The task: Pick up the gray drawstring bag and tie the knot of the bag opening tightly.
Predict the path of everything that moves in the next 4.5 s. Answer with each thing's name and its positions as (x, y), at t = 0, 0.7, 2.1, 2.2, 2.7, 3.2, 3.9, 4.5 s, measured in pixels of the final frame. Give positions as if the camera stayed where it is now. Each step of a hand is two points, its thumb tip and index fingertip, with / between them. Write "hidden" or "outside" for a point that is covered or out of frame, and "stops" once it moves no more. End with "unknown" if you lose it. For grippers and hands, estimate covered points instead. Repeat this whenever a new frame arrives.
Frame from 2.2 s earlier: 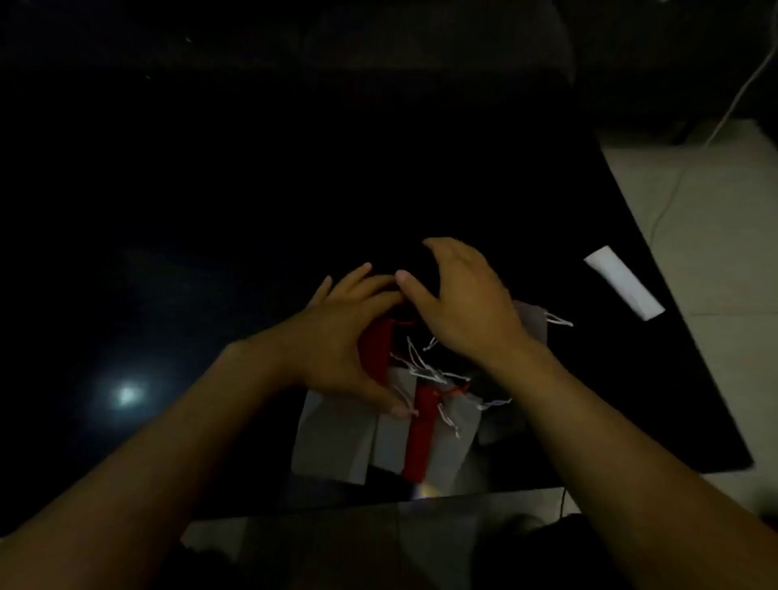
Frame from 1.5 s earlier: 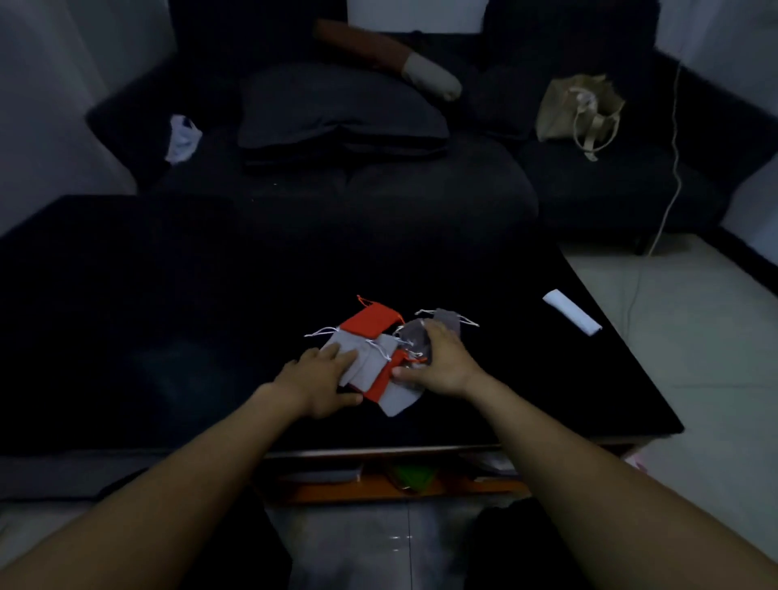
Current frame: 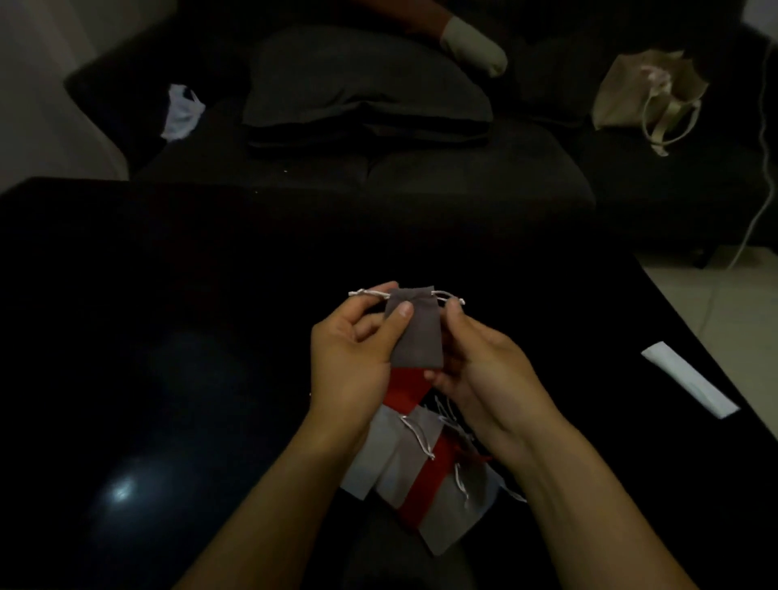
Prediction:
small dark gray drawstring bag: (415, 328) (406, 317) (406, 348) (409, 351) (406, 374) (394, 378) (423, 394) (392, 343)
left hand: (407, 309)/(402, 289) (371, 276)/(394, 272) (411, 329)/(403, 295) (417, 332)/(410, 300) (408, 306)/(432, 316) (402, 308)/(418, 331) (431, 336)/(433, 356) (399, 303)/(409, 310)
right hand: (450, 305)/(412, 315) (450, 272)/(428, 271) (456, 265)/(433, 278) (454, 271)/(429, 278) (433, 286)/(408, 287) (424, 283)/(406, 283) (421, 312)/(414, 321) (413, 330)/(413, 308)

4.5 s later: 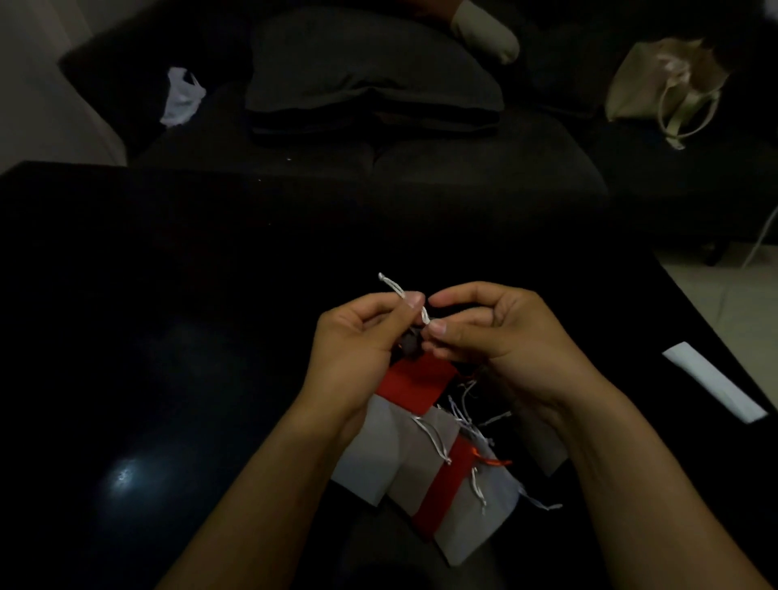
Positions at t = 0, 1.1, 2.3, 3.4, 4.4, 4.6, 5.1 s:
small dark gray drawstring bag: (410, 343) (422, 340) (426, 318) (415, 356) (410, 375) (416, 373) (425, 388)
left hand: (417, 300)/(427, 307) (419, 305)/(420, 291) (403, 283)/(417, 304) (403, 296)/(434, 316) (419, 331)/(428, 333) (418, 328)/(434, 336) (425, 348)/(432, 348)
right hand: (432, 329)/(430, 306) (435, 303)/(421, 281) (417, 334)/(425, 313) (437, 324)/(432, 337) (426, 330)/(429, 329) (431, 325)/(436, 325) (433, 339)/(439, 349)

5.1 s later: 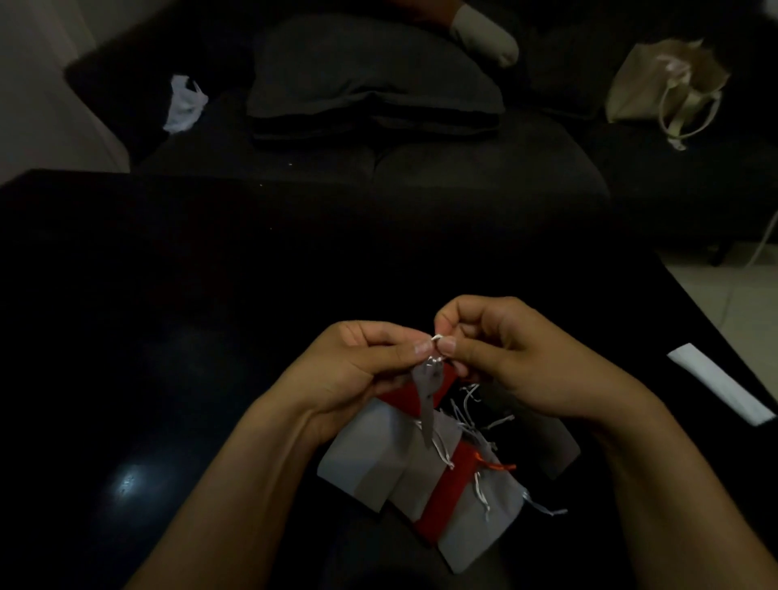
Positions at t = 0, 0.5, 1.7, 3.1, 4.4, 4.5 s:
small dark gray drawstring bag: (427, 392) (428, 387) (430, 356) (432, 367) (424, 361) (423, 355)
left hand: (426, 351)/(433, 351) (420, 344)/(426, 332) (428, 325)/(431, 302) (420, 324)/(423, 310) (425, 326)/(434, 313) (422, 318)/(434, 307)
right hand: (434, 342)/(440, 352) (431, 330)/(430, 338) (439, 313)/(442, 313) (436, 325)/(429, 332) (439, 320)/(430, 328) (438, 316)/(427, 322)

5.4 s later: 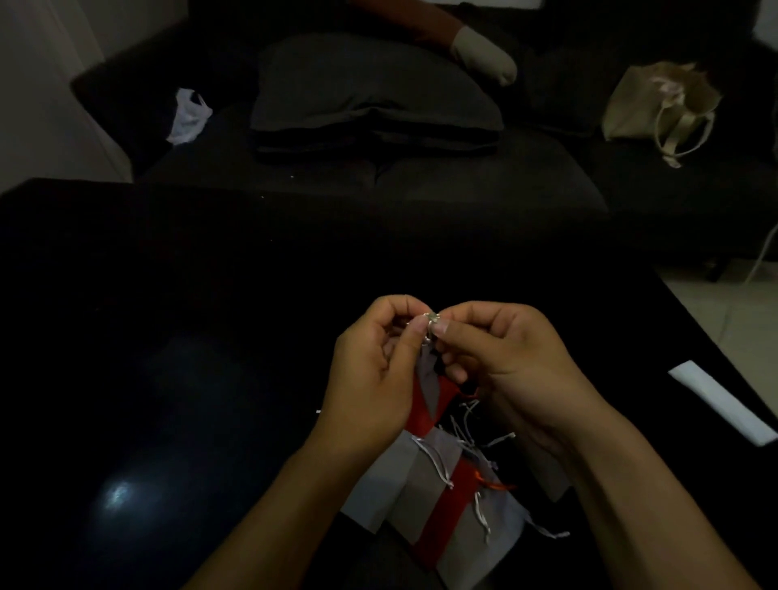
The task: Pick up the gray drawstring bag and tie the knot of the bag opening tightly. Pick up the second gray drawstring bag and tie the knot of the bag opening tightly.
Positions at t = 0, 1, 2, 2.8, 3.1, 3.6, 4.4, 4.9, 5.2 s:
small dark gray drawstring bag: (428, 377) (412, 345) (317, 378) (201, 396) stops
small dark gray drawstring bag: hidden hidden hidden (498, 407) (506, 393) (441, 329) (440, 324) (429, 336) (424, 335)
left hand: (422, 319)/(436, 316) (374, 304)/(391, 299) (311, 352)/(318, 344) (415, 495)/(425, 398) (456, 456)/(426, 364) (433, 311)/(446, 299) (356, 256)/(374, 291) (347, 259)/(364, 295) (408, 291)/(415, 261)
right hand: (433, 322)/(422, 335) (431, 316)/(431, 327) (375, 393)/(379, 358) (508, 417)/(513, 400) (515, 367)/(519, 369) (483, 296)/(467, 302) (499, 264)/(513, 300) (485, 270)/(502, 305) (463, 268)/(463, 300)

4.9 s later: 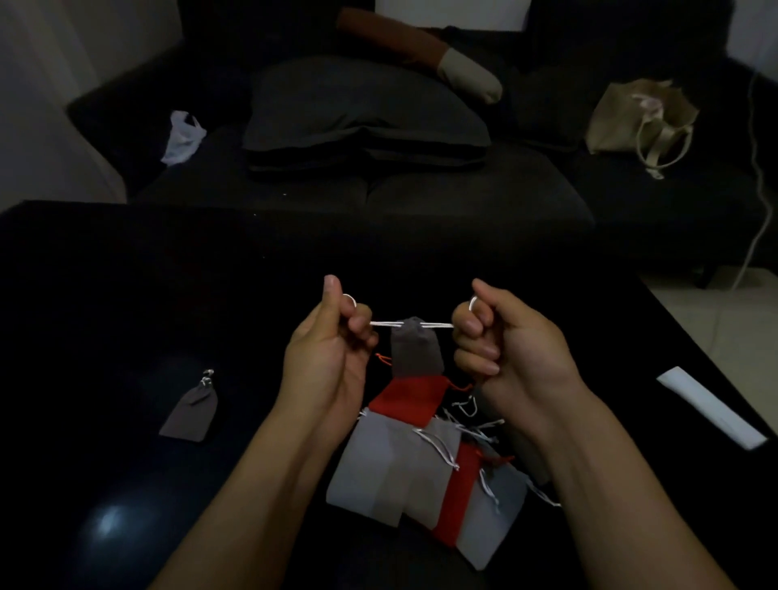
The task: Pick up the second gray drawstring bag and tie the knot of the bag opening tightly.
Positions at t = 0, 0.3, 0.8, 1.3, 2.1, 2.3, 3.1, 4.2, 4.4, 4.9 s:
small dark gray drawstring bag: (416, 349) (411, 348) (390, 357) (426, 414) hidden hidden (427, 351) (429, 384) (437, 383) (454, 379)
left hand: (334, 275)/(352, 310) (394, 305)/(401, 276) (376, 293)/(396, 290) (423, 335)/(454, 358) (410, 329)/(421, 335) (417, 343)/(419, 328) (418, 354)/(420, 335) (421, 340)/(418, 323) (416, 340)/(420, 324) (419, 339)/(425, 329)
right hand: (470, 283)/(487, 317) (447, 282)/(448, 313) (434, 300)/(422, 302) (428, 311)/(412, 315) (414, 347)/(409, 325) (413, 361)/(406, 344) (425, 358)/(425, 360) (427, 342)/(418, 333) (429, 333)/(424, 342) (426, 317)/(417, 352)

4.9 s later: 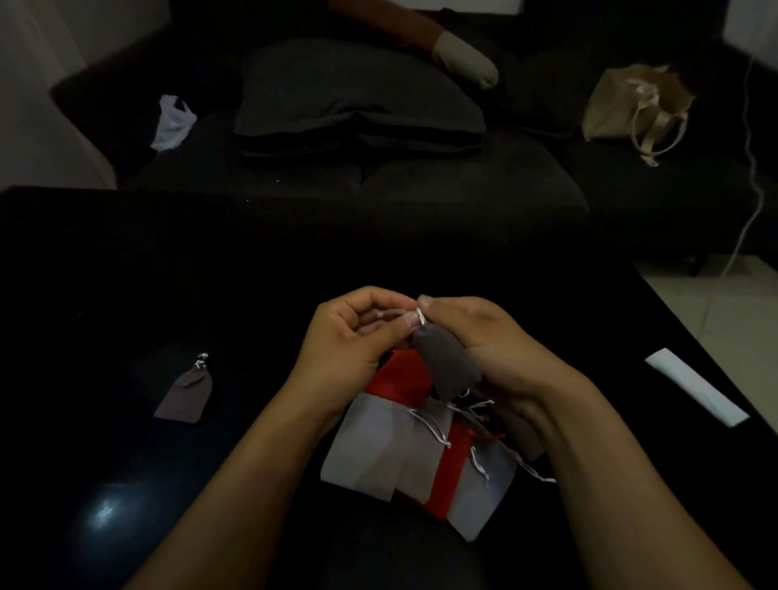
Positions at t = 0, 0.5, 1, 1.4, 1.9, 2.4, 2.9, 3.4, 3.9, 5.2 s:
small dark gray drawstring bag: (445, 359) (415, 358) (419, 322) (413, 325) (427, 339) (440, 353) (414, 364) (396, 362) (396, 373) (399, 368)
left hand: (411, 320)/(416, 310) (398, 300)/(409, 299) (357, 270)/(390, 275) (362, 267)/(378, 305) (393, 293)/(372, 329) (421, 350)/(427, 327) (413, 334)/(413, 347) (409, 314)/(422, 330) (406, 315)/(417, 329) (406, 320)/(413, 312)
right hand: (418, 298)/(409, 332) (413, 288)/(425, 325) (462, 258)/(452, 282) (450, 264)/(455, 291) (409, 342)/(417, 338) (422, 303)/(421, 308) (421, 345)/(426, 346) (420, 346)/(423, 349) (419, 339)/(412, 339) (421, 312)/(416, 310)

